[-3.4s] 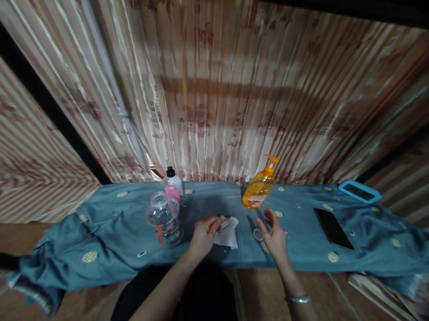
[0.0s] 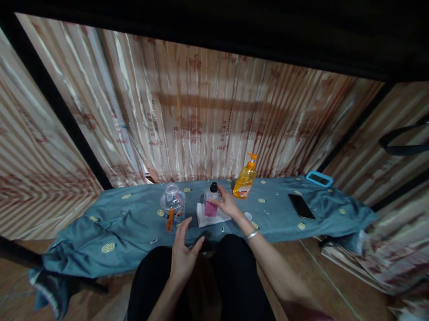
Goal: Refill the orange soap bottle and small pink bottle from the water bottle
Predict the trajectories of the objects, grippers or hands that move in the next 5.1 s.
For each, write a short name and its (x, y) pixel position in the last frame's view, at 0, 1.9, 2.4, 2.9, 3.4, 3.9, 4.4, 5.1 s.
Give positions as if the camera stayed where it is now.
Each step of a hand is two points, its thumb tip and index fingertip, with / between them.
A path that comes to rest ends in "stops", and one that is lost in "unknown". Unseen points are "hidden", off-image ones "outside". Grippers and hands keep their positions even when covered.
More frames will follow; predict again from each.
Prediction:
black bottle cap: (214, 187) (214, 186) (215, 186) (215, 184) (215, 187) (225, 178) (237, 205) (237, 209)
left hand: (200, 236)/(191, 220) (217, 206)/(208, 192) (217, 207)/(207, 192) unknown
right hand: (210, 193)/(211, 187) (209, 189)/(211, 186) (208, 192)/(216, 188) (209, 193)/(215, 187) (208, 193)/(212, 183) (221, 184)/(221, 178) (232, 208)/(232, 203) (236, 202)/(236, 196)

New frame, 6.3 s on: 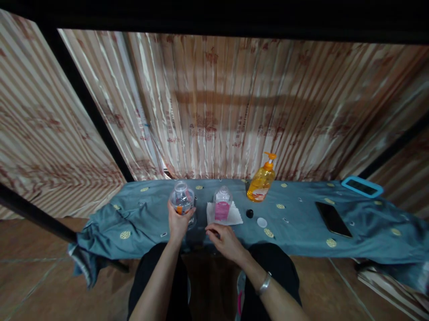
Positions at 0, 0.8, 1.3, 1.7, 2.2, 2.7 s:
clear water bottle with orange label: (182, 202) (204, 218) (244, 209) (268, 206) (262, 215) (264, 220)
left hand: (194, 206)/(173, 194) (213, 225)/(201, 208) (241, 217)/(230, 190) (226, 200)/(209, 177) (228, 203)/(224, 188) (229, 204)/(225, 190)
right hand: (202, 230)/(203, 228) (232, 227)/(223, 221) (264, 220)/(241, 221) (287, 219)/(273, 214) (283, 226)/(274, 223) (283, 228)/(275, 224)

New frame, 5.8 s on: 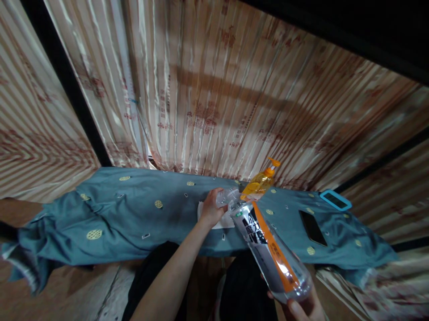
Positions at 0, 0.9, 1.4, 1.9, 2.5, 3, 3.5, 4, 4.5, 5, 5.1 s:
right hand: (288, 289)/(292, 260) (286, 288)/(292, 257) (285, 285)/(294, 257) (286, 286)/(293, 258) (284, 284)/(294, 259) stops

